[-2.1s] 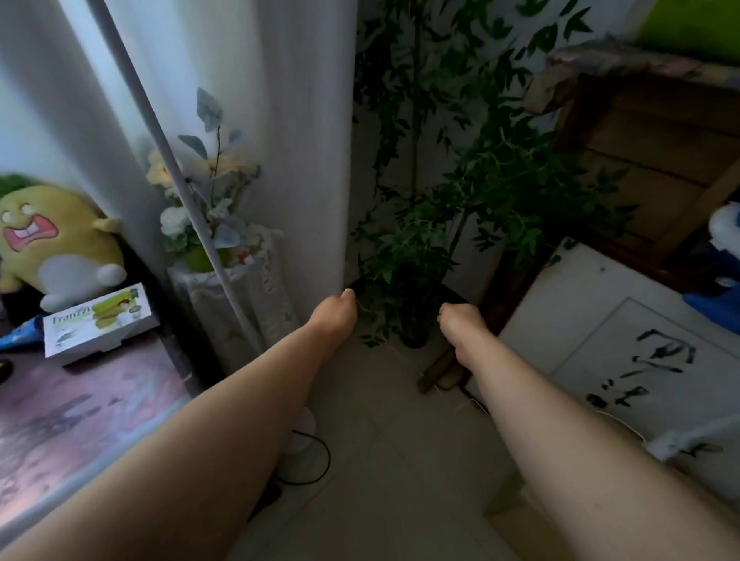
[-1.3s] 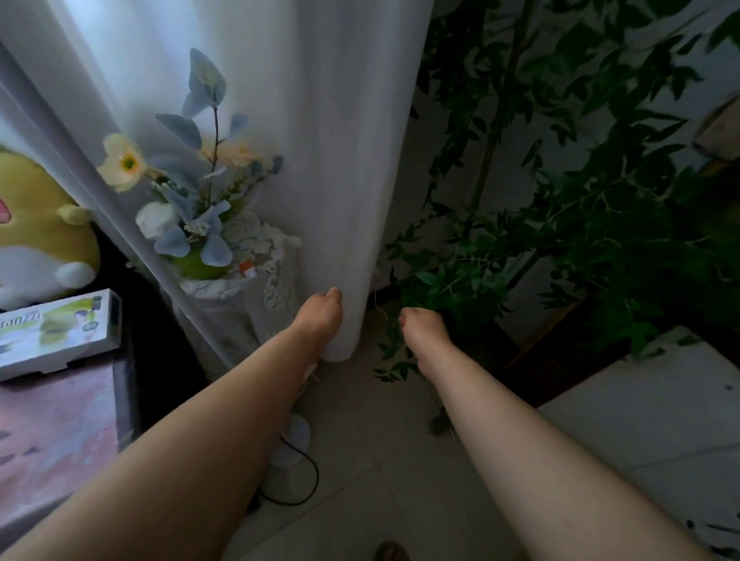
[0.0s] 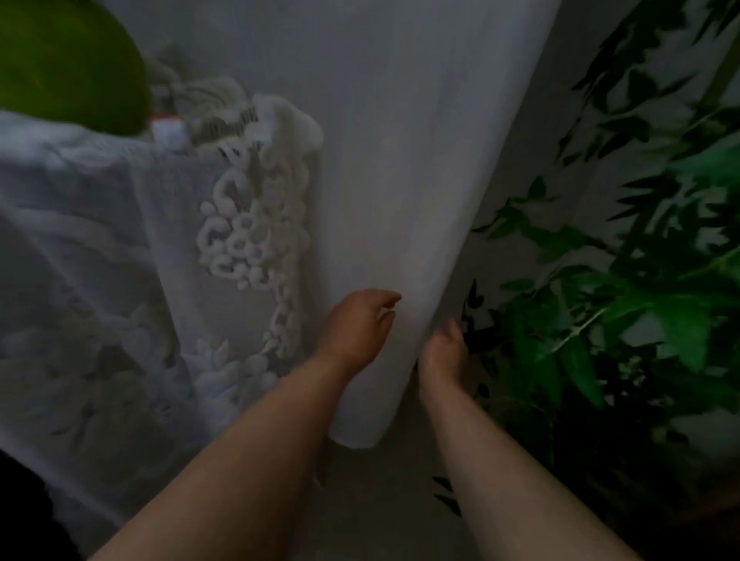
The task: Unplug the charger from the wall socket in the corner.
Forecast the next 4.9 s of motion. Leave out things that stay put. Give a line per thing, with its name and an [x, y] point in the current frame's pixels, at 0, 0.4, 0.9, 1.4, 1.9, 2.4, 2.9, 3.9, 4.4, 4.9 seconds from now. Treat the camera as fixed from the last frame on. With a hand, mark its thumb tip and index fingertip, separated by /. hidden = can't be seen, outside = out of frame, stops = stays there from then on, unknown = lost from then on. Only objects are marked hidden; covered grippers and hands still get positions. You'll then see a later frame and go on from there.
white charger with cable: hidden hidden hidden [427, 297] [427, 301] [426, 298] [427, 298] [425, 306] [412, 292] [396, 274]
white sheer curtain: [393, 162] [393, 162] [395, 154] [368, 156] [366, 167] [363, 178] [365, 186] [372, 161] stops
left hand: [391, 313]/[398, 300] [405, 318]/[412, 303] [374, 296]/[396, 258] [399, 276]/[417, 256] unknown
right hand: [439, 329]/[446, 314] [442, 320]/[447, 308] [420, 307]/[432, 286] [426, 301]/[443, 282] [429, 308]/[440, 292] [421, 307]/[426, 299] [433, 303]/[435, 301] [432, 310]/[434, 303] [421, 297]/[427, 285] [416, 273]/[424, 255]

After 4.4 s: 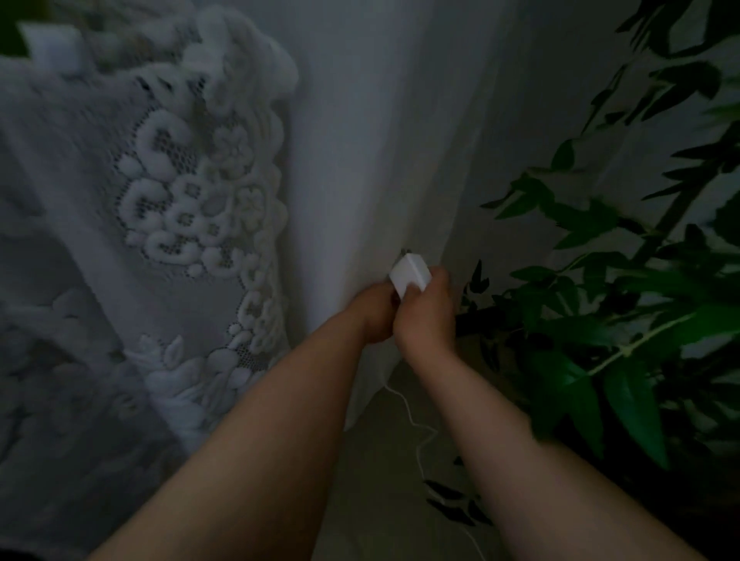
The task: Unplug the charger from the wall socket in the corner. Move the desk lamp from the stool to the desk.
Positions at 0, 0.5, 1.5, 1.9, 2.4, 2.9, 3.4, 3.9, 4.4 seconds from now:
white charger with cable: [409, 275] [386, 260] hidden hidden hidden hidden hidden hidden hidden
left hand: [401, 305]/[399, 295] [359, 378]/[361, 399] unknown
right hand: [419, 281]/[427, 267] [413, 263]/[425, 236] unknown

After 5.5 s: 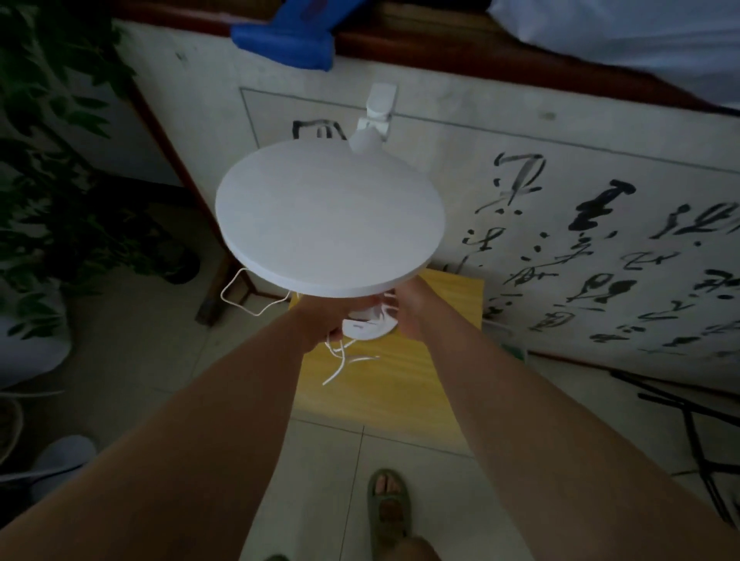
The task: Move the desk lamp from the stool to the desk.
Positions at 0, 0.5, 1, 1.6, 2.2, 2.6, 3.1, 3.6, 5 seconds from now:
white charger with cable: [368, 310] [336, 291] [304, 273] [227, 252] outside outside hidden hidden hidden
white desk lamp: [347, 243] [346, 235] [345, 228] [313, 160] outside hidden hidden hidden hidden

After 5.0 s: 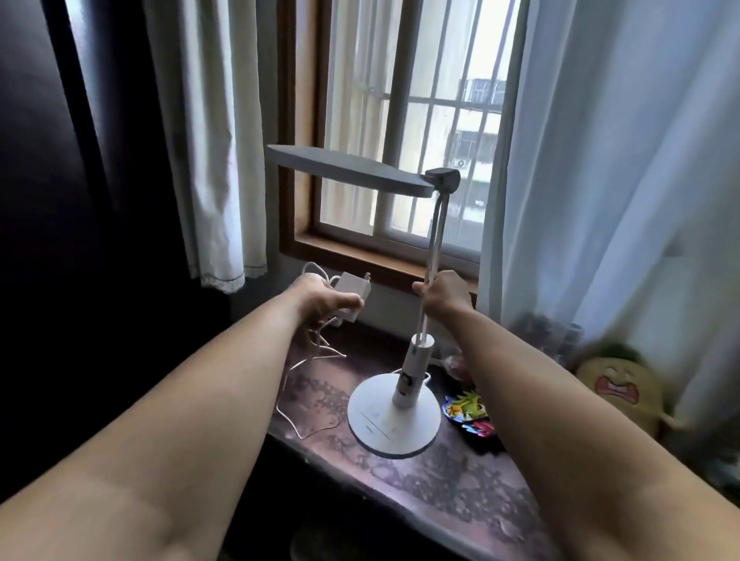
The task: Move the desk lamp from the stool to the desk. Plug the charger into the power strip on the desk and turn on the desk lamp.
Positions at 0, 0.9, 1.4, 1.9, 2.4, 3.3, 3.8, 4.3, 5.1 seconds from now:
white charger with cable: [350, 296] [337, 258] [346, 280] [353, 289] [350, 291] [299, 234] [290, 247] [312, 261] [307, 207]
white desk lamp: [431, 272] [390, 276] [396, 283] [395, 279] [395, 285] [401, 276] stops
left hand: [362, 302]/[344, 303] [346, 262]/[338, 262] [353, 286]/[344, 288] [359, 294]/[349, 292] [356, 297]/[346, 294] [304, 232]/[304, 244] [295, 246]/[295, 256] [314, 266]/[318, 262] [313, 203]/[314, 214]
right hand: [413, 282]/[422, 290] [388, 274]/[391, 282] [392, 278]/[392, 287] [394, 280]/[391, 283] [388, 288]/[393, 300] [312, 277]/[310, 281] [332, 260]/[327, 265] [324, 245]/[319, 248] [308, 276]/[306, 277]

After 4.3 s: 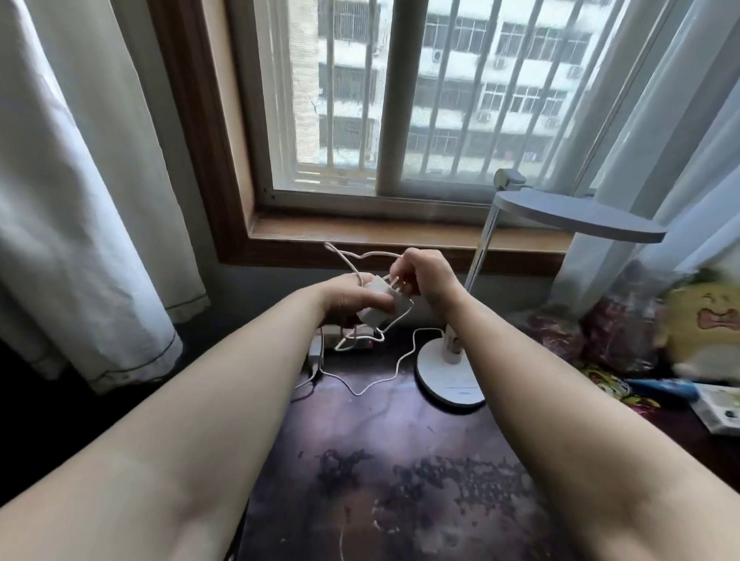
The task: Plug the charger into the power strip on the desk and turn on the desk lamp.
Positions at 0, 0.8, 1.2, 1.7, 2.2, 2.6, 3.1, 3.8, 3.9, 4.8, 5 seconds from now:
white charger with cable: [379, 301] [339, 193] [321, 251] [278, 295] [256, 319] [258, 346] [308, 382] [355, 363] [350, 363] [340, 358] [339, 357]
left hand: [394, 313]/[392, 300] [361, 186]/[353, 206] [341, 251]/[334, 252] [292, 307]/[286, 293] [274, 326]/[246, 314] [257, 344]/[241, 335] [254, 388]/[243, 392] [321, 338]/[326, 333] [322, 336]/[327, 324] [329, 332]/[338, 322] [329, 328]/[338, 319]
right hand: [399, 266]/[390, 275] [334, 310]/[336, 314] [358, 278]/[349, 280] [316, 315]/[307, 307] [275, 327]/[265, 325] [261, 346]/[261, 341] [310, 377]/[310, 377] [356, 367]/[355, 371] [351, 367]/[349, 371] [340, 358]/[339, 362] [340, 357]/[341, 361]

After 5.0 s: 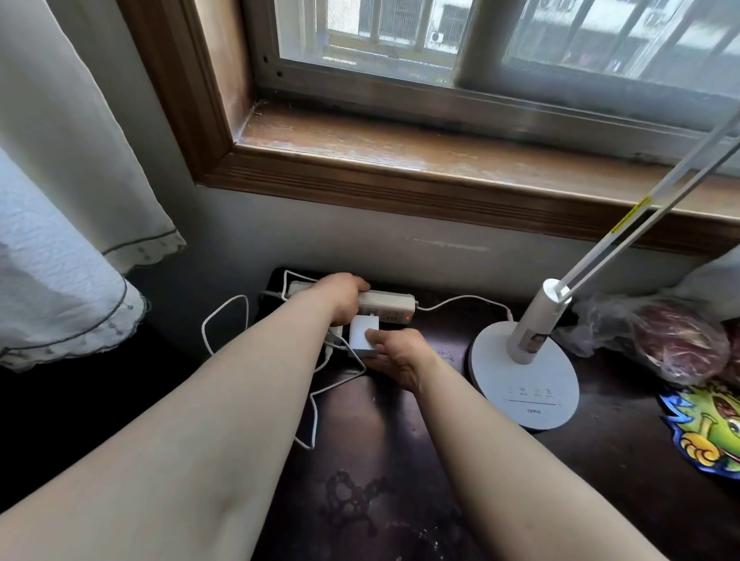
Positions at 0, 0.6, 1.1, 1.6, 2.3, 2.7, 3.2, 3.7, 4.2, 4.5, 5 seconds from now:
white charger with cable: [363, 335] [361, 333] [385, 338] [423, 329] [382, 348] [372, 341] [364, 334] [363, 330] [364, 329] [364, 329] [365, 337]
left hand: [353, 293]/[365, 279] [347, 292]/[367, 278] [348, 293]/[366, 279] [349, 305]/[366, 279] [346, 301]/[365, 290] [363, 294]/[369, 283] [365, 293]/[370, 285] [359, 293]/[371, 285] [361, 291]/[366, 284] [361, 290]/[366, 283] [374, 288]/[363, 277]
right hand: [364, 338]/[365, 339] [361, 340]/[365, 334] [384, 337]/[375, 343] [430, 317]/[419, 331] [377, 342]/[372, 353] [366, 343]/[363, 347] [359, 336]/[358, 339] [359, 334]/[362, 331] [359, 334]/[366, 328] [358, 334]/[361, 328] [394, 344]/[388, 346]

